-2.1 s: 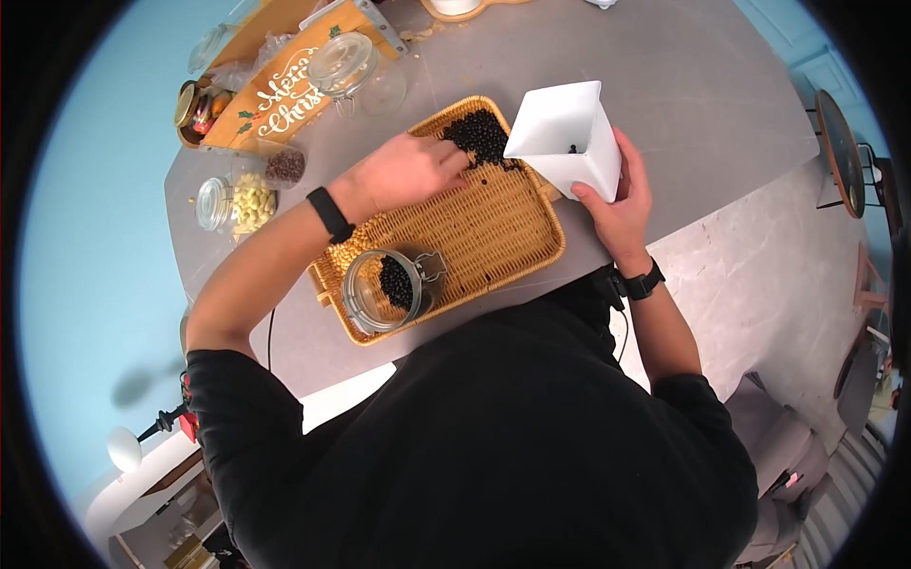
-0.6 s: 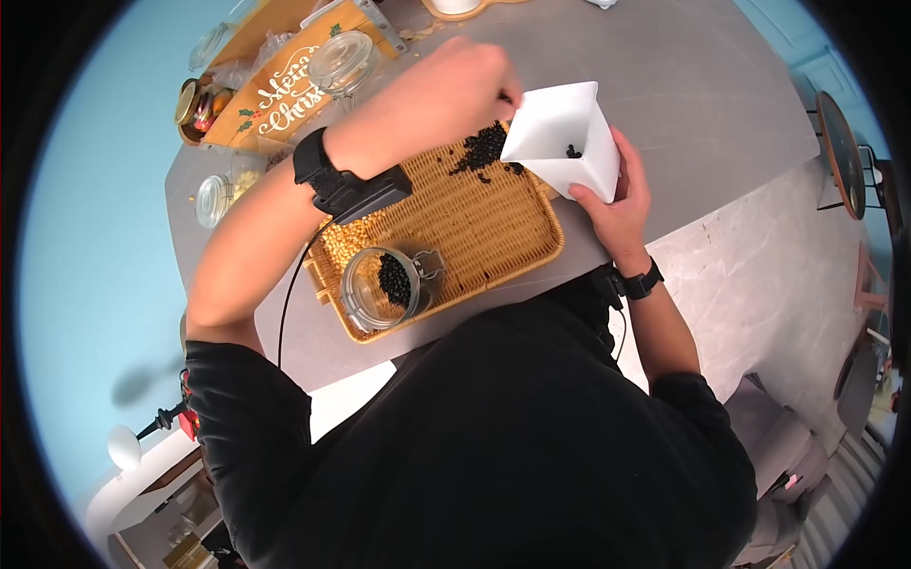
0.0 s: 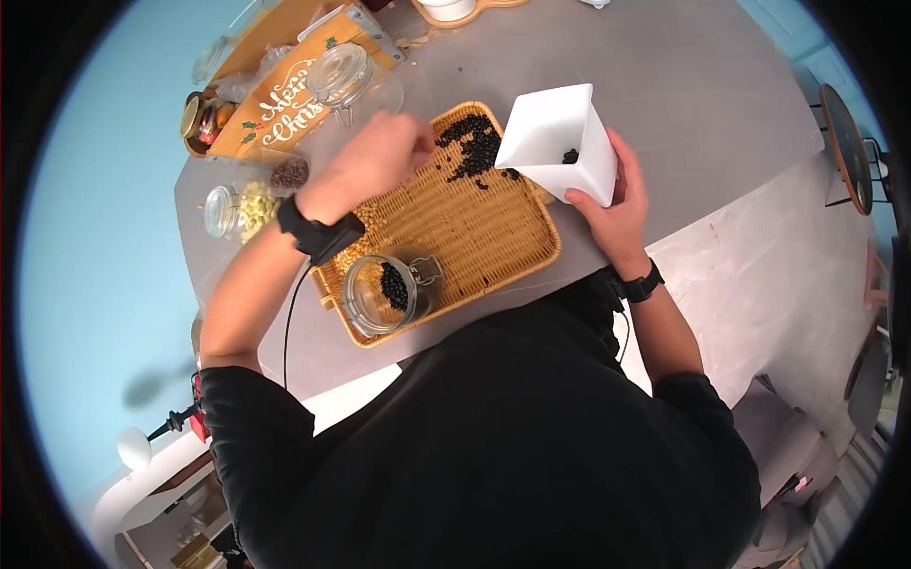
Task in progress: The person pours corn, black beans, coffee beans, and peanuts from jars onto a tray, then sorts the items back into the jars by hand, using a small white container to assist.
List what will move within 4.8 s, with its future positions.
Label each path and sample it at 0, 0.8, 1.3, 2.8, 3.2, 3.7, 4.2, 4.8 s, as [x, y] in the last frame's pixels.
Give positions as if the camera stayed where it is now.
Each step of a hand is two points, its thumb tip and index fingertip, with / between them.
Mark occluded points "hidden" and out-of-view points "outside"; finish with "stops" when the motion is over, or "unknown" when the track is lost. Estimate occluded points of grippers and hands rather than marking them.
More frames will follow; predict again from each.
left hand: [431, 157]/[424, 151] [458, 166]/[471, 127] [442, 198]/[436, 150] [549, 133]/[566, 112] [457, 194]/[447, 171] [478, 201]/[470, 168] [452, 174]/[449, 161] [426, 147]/[432, 142]

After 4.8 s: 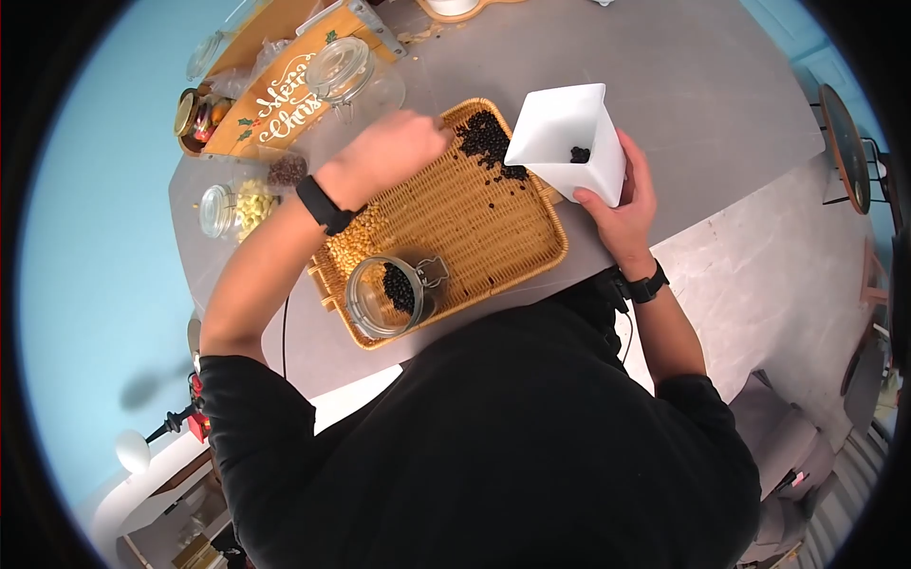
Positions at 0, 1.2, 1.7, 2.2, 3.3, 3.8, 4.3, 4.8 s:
left hand: [430, 144]/[436, 139] [475, 206]/[496, 197] [455, 187]/[498, 181] [464, 177]/[508, 174] [474, 137]/[490, 126] [532, 140]/[544, 126] [447, 183]/[440, 168] [478, 178]/[465, 131]

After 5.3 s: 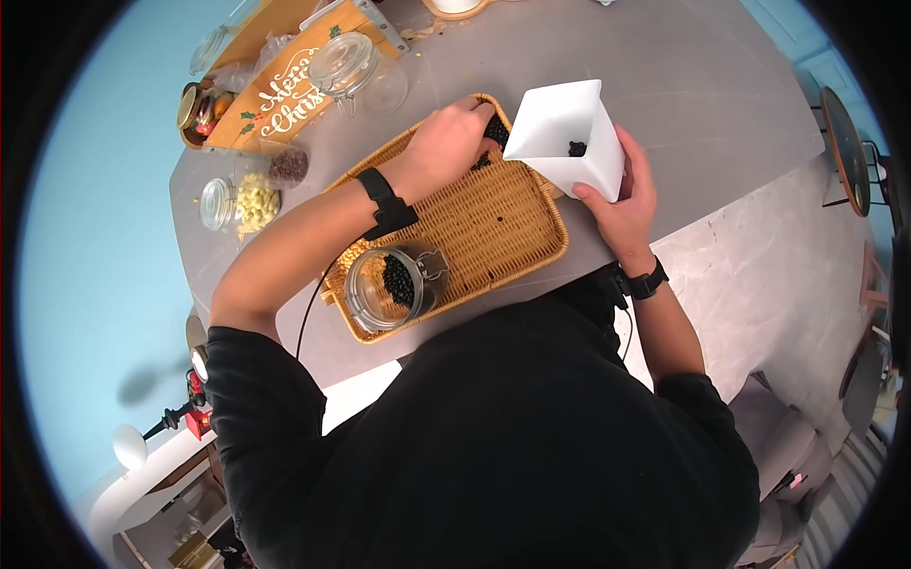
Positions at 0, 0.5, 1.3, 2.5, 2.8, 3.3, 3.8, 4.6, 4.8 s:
left hand: [486, 146]/[486, 117] [486, 127]/[491, 122] [477, 170]/[466, 151] [477, 202]/[518, 197] [463, 179]/[502, 168] [473, 176]/[452, 139] [489, 137]/[488, 123] [538, 127]/[552, 109] [528, 116]/[543, 95]

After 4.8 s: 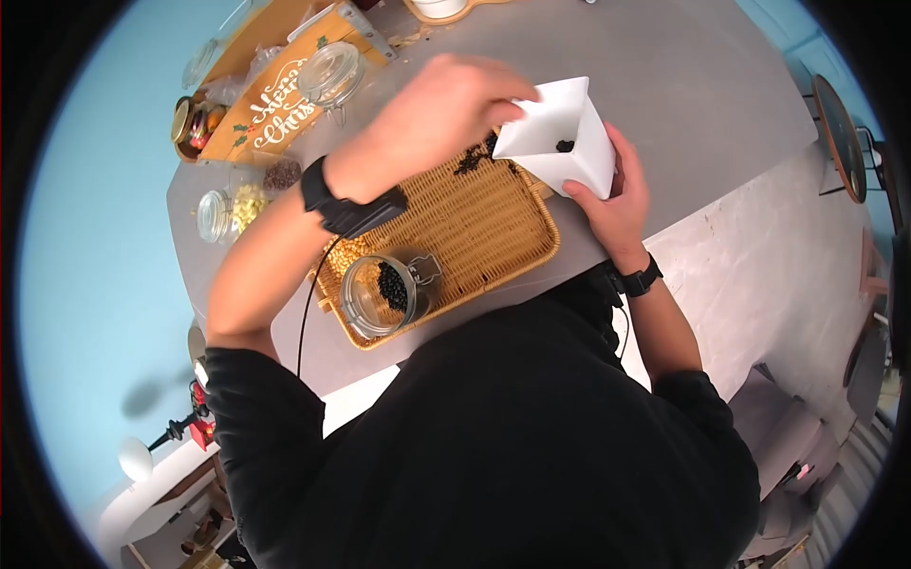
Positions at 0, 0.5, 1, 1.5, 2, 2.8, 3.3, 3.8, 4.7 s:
loose black beans: [474, 154] [474, 154] [474, 139] [473, 130] [477, 138] [484, 149] [479, 140] [473, 132] [473, 132]
left hand: [512, 118]/[526, 96] [431, 159]/[445, 130] [455, 168]/[461, 135] [481, 194]/[516, 187] [464, 183]/[482, 137] [466, 140]/[480, 129] [528, 148]/[542, 136] [456, 196]/[483, 186] [476, 190]/[458, 177]

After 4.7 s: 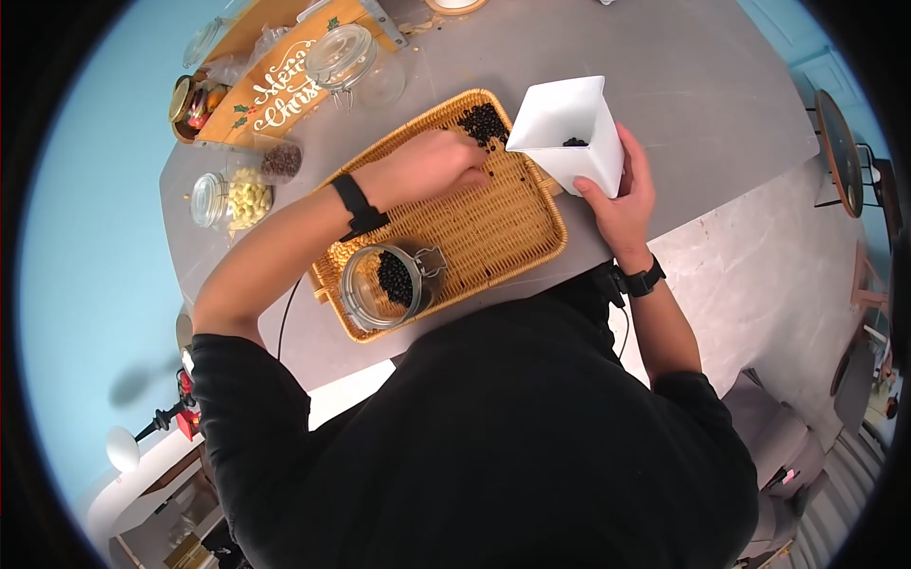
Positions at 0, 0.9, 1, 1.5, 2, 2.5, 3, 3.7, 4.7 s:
left hand: [483, 184]/[466, 169] [448, 160]/[469, 129] [447, 163]/[449, 123] [488, 145]/[484, 112] [481, 122]/[483, 115] [559, 143]/[570, 130] [438, 141]/[443, 122] [466, 150]/[472, 121] [488, 148]/[482, 119]

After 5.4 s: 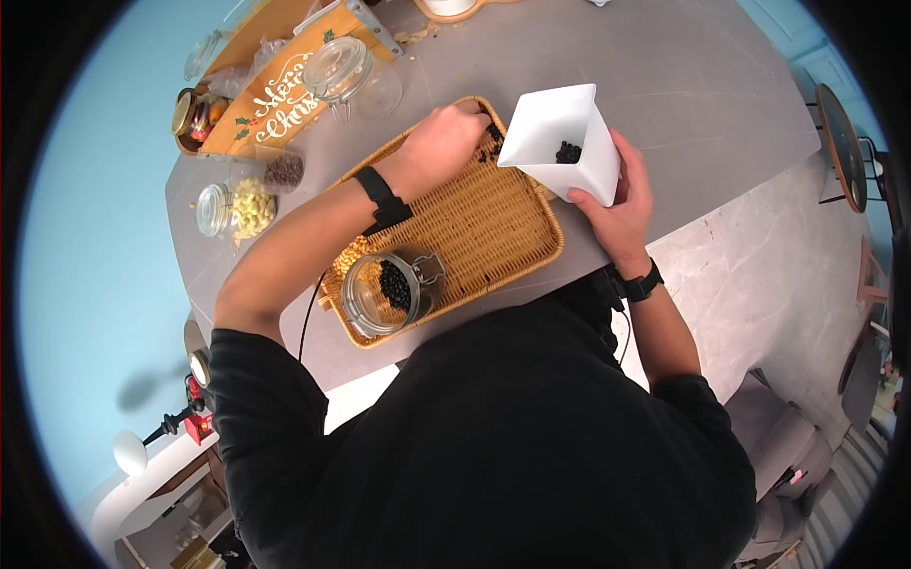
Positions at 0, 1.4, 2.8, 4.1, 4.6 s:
left hand: [481, 134]/[481, 128] [468, 149]/[479, 123] [472, 160]/[461, 122] [547, 131]/[559, 114] [468, 154]/[458, 145]

